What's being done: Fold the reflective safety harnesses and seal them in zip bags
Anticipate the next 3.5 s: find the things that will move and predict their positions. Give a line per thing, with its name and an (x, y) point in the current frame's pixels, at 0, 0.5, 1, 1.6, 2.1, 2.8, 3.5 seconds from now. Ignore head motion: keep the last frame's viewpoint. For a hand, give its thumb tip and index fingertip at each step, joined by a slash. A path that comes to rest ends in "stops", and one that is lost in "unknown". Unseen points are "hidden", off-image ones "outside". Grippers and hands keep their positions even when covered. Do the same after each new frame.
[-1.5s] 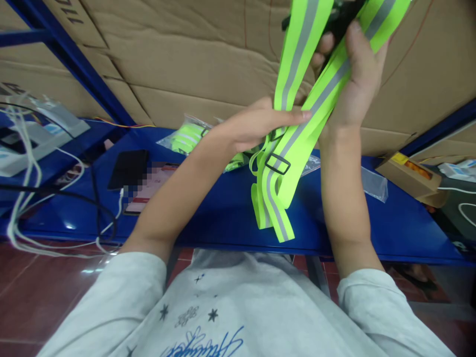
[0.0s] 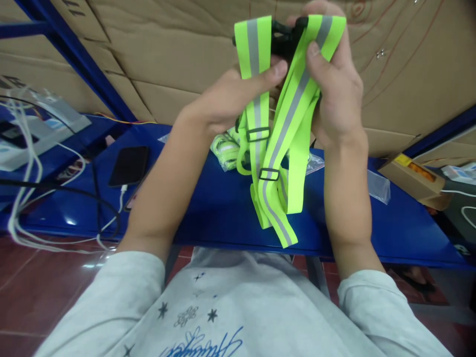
neon yellow reflective safety harness: (279, 119) (279, 130) (277, 128) (272, 134) (276, 112) (285, 101) (286, 99)
left hand: (287, 68)/(292, 78) (285, 85)/(287, 95) (291, 92)/(297, 93) (292, 111)/(298, 100) (294, 93)/(304, 99) (290, 105)/(303, 101) (299, 79)/(305, 89)
right hand: (311, 45)/(315, 11) (298, 48)/(293, 79) (291, 54)/(294, 88) (303, 63)/(297, 85) (304, 42)/(315, 55) (336, 7)/(333, 44) (321, 23)/(325, 46)

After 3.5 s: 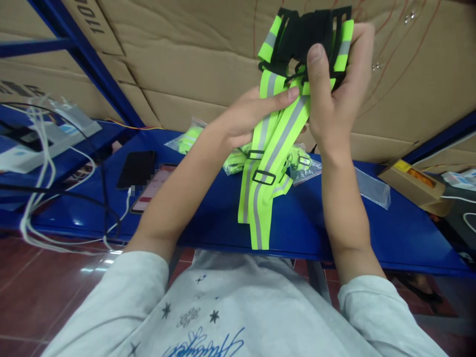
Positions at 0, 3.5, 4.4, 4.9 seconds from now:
neon yellow reflective safety harness: (286, 109) (295, 83) (281, 107) (297, 82)
left hand: (298, 91)/(303, 100) (308, 110)/(315, 110) (288, 97)/(304, 101) (295, 122)/(308, 116)
right hand: (317, 46)/(321, 64) (306, 64)/(286, 47) (296, 100)/(297, 81) (311, 77)/(319, 30)

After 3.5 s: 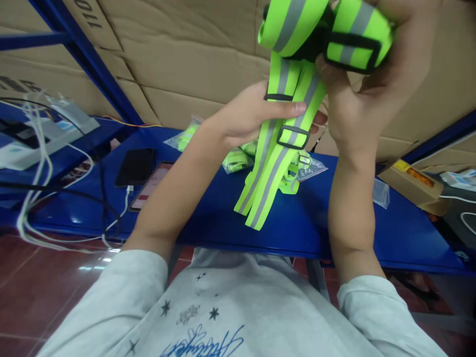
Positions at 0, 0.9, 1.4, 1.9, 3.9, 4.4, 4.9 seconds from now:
neon yellow reflective safety harness: (297, 79) (283, 104) (299, 79) (285, 85) (302, 74) (310, 63) (301, 62)
left hand: (310, 107)/(317, 107) (290, 94)/(306, 98) (296, 119)/(310, 113) (245, 4)/(296, 70) (278, 28)/(307, 90) (294, 112)/(308, 110) (297, 87)/(308, 105)
right hand: (309, 60)/(288, 42) (298, 96)/(299, 77) (314, 73)/(323, 24) (311, 77)/(290, 54) unknown

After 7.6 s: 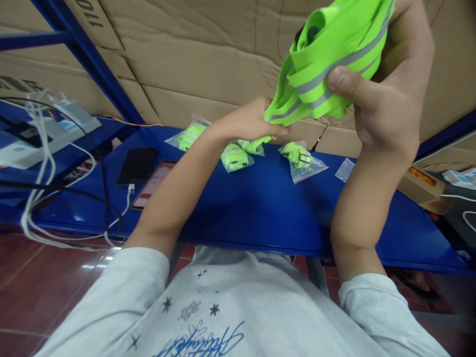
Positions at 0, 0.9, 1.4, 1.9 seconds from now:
neon yellow reflective safety harness: (331, 60) (301, 85) (304, 68) (264, 69)
left hand: (291, 136)/(290, 132) (291, 141)/(295, 131) (298, 116)/(301, 114) (267, 27)/(300, 63)
right hand: (327, 90)/(356, 42) (310, 105)/(312, 67) (298, 86)/(318, 40) (288, 89)/(263, 32)

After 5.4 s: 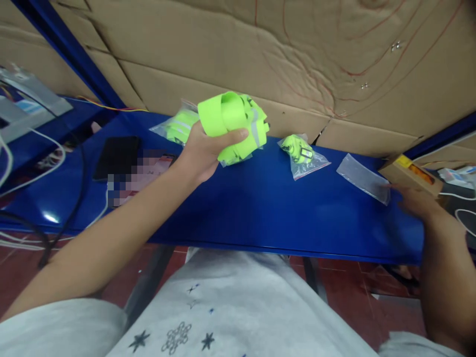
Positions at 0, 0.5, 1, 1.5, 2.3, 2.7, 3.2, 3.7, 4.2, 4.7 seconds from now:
neon yellow reflective safety harness: (234, 124) (258, 172) (266, 193) (268, 205) (268, 193) (272, 199) (271, 193) (273, 212) (271, 209) (268, 197)
clear plastic zip bag: (364, 178) (343, 151) (275, 150) (270, 160) (270, 141) (284, 159) (287, 163) (294, 154) (303, 153) (287, 153)
left hand: (257, 135)/(250, 108) (263, 186)/(265, 164) (266, 209)/(274, 177) (268, 223)/(280, 187) (270, 208)/(269, 163) (271, 214)/(279, 177) (268, 207)/(280, 166) (275, 231)/(283, 197) (277, 226)/(283, 180) (277, 213)/(271, 180)
right hand: (395, 195)/(384, 188) (336, 172)/(335, 172) (281, 186)/(276, 185) (280, 181)/(281, 179) (283, 186)/(276, 181) (288, 180)/(285, 177) (289, 176)/(288, 179) (291, 181)/(294, 186) (281, 189)/(289, 195) (280, 200)/(271, 188)

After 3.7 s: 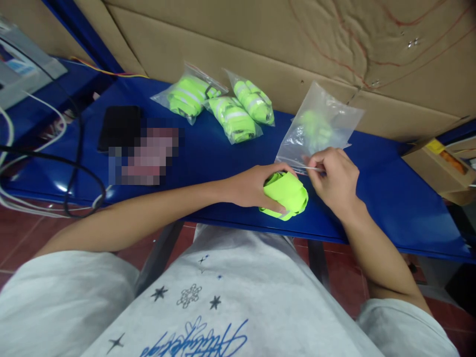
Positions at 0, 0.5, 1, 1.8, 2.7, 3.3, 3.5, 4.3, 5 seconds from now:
neon yellow reflective safety harness: (285, 194) (282, 192) (279, 179) (280, 175) (277, 170) (276, 165) (276, 158) (286, 155) (298, 160)
clear plastic zip bag: (320, 127) (335, 124) (317, 123) (312, 118) (273, 130) (276, 130) (274, 125) (257, 136) (223, 151)
left hand: (286, 214)/(296, 179) (288, 208)/(297, 161) (289, 195)/(283, 161) (284, 195)/(289, 147) (290, 178)/(279, 156) (285, 167)/(281, 152) (287, 162)/(284, 149) (279, 134)/(302, 154) (287, 191)/(290, 132)
right hand: (307, 162)/(310, 168) (296, 170)/(304, 177) (293, 182)/(286, 168) (306, 171)/(292, 160) (291, 171)/(286, 163) (281, 173)/(280, 158) (270, 180)/(278, 146) (275, 176)/(287, 145) (296, 159)/(295, 144)

